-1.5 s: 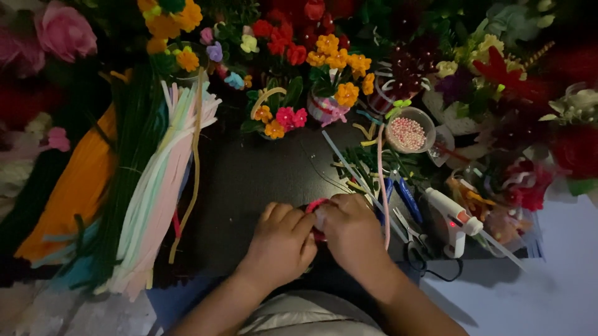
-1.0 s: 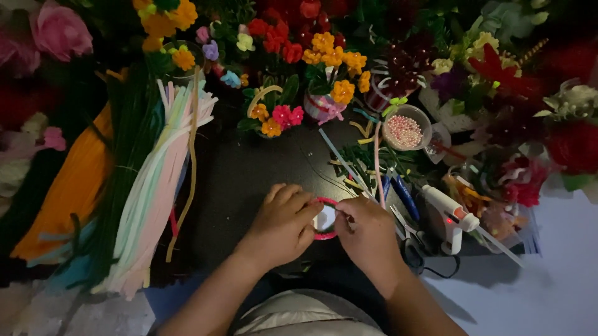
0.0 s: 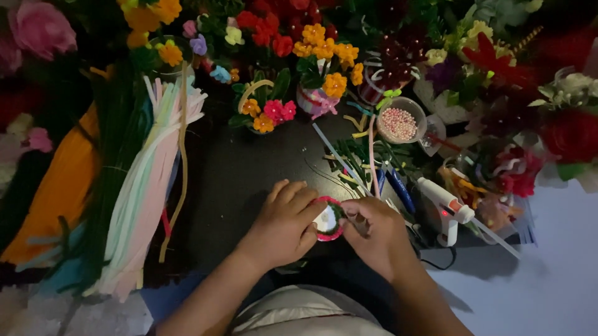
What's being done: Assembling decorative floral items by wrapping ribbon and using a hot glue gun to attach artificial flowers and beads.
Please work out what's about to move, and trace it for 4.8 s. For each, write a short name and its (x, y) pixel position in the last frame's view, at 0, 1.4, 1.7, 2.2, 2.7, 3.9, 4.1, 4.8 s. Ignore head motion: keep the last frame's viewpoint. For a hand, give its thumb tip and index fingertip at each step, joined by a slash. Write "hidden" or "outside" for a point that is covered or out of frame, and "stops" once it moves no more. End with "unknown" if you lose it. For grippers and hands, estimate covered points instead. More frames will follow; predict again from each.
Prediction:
small red pipe-cleaner pot with white center: (326, 219) (325, 223) (322, 222) (318, 221) (314, 226) (312, 222) stops
left hand: (312, 225)/(325, 205) (321, 237)/(328, 210) (322, 236)/(321, 211) (327, 233)/(317, 211) (313, 233)/(314, 207) (300, 217)/(304, 213) (297, 215)/(304, 210) (303, 226)/(304, 217)
right hand: (344, 222)/(340, 210) (355, 231)/(339, 211) (347, 234)/(335, 218) (331, 234)/(324, 217) (326, 220)/(329, 196) (317, 211)/(317, 204) (319, 205)/(317, 200) (318, 222)/(313, 209)

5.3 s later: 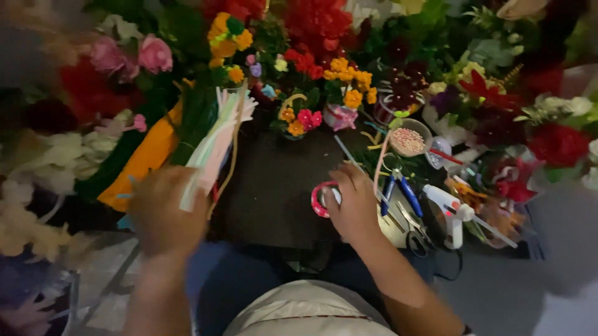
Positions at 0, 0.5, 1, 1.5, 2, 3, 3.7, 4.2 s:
dark green pipe cleaner: hidden hidden hidden (337, 124) (320, 178) hidden hidden (323, 166)
left hand: (201, 186)/(197, 170) (179, 166)/(182, 163) (178, 177)/(175, 164) (267, 192)/(267, 184) (319, 190)/(320, 183) (337, 214)/(331, 180) (338, 190)/(335, 173) (298, 141)/(329, 148)
right hand: (323, 185)/(331, 169) (194, 148)/(193, 147) (201, 126)/(201, 126) (353, 167)/(358, 158) (334, 198)/(334, 182) (361, 195)/(366, 188) (384, 178)/(383, 175) (369, 193)/(364, 185)

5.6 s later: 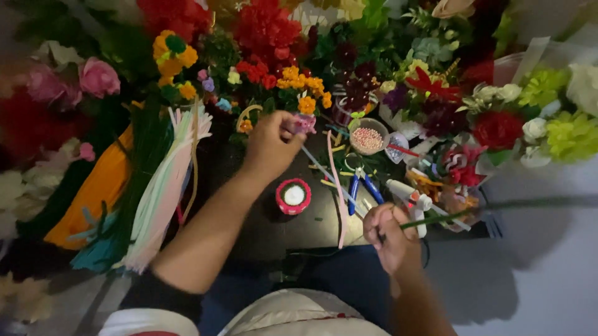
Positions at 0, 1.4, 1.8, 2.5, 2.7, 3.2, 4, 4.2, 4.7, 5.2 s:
dark green pipe cleaner: (495, 206) (497, 202) (500, 190) (496, 192) (493, 187) (491, 191) (486, 187) (489, 192) (489, 192) (488, 171)
left hand: (302, 136)/(295, 125) (310, 100)/(299, 86) (305, 91)/(306, 95) (296, 91)/(299, 91) (297, 90)/(298, 89) (297, 106)/(301, 98) (300, 96)/(303, 98) (301, 92)/(303, 95) (301, 95)/(302, 96) (326, 238)/(329, 236)
right hand: (385, 212)/(373, 228) (369, 205)/(357, 218) (370, 205)/(360, 219) (367, 204)/(354, 220) (366, 205)/(354, 220) (364, 207)/(349, 221) (363, 208)/(350, 222) (361, 208)/(349, 221) (359, 209)/(347, 223) (362, 207)/(347, 216)

